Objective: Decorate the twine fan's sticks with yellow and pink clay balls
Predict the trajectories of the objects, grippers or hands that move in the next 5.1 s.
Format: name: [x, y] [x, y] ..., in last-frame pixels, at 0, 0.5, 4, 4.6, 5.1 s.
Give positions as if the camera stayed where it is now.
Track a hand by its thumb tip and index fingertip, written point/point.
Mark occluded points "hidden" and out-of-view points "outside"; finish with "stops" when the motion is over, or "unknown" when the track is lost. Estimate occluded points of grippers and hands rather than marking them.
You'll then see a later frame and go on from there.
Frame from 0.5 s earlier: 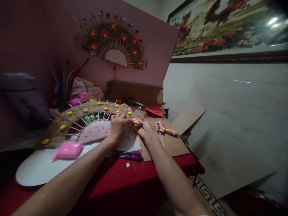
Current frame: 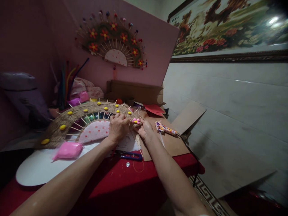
left hand: [130, 121]/[131, 121] [131, 125]/[133, 123] [127, 114]/[128, 115] [129, 117]/[127, 119] [128, 117]/[125, 117]
right hand: [138, 120]/[139, 119] [137, 120]/[139, 119] [142, 115]/[140, 116] [127, 120]/[127, 120] [127, 119]/[127, 116]

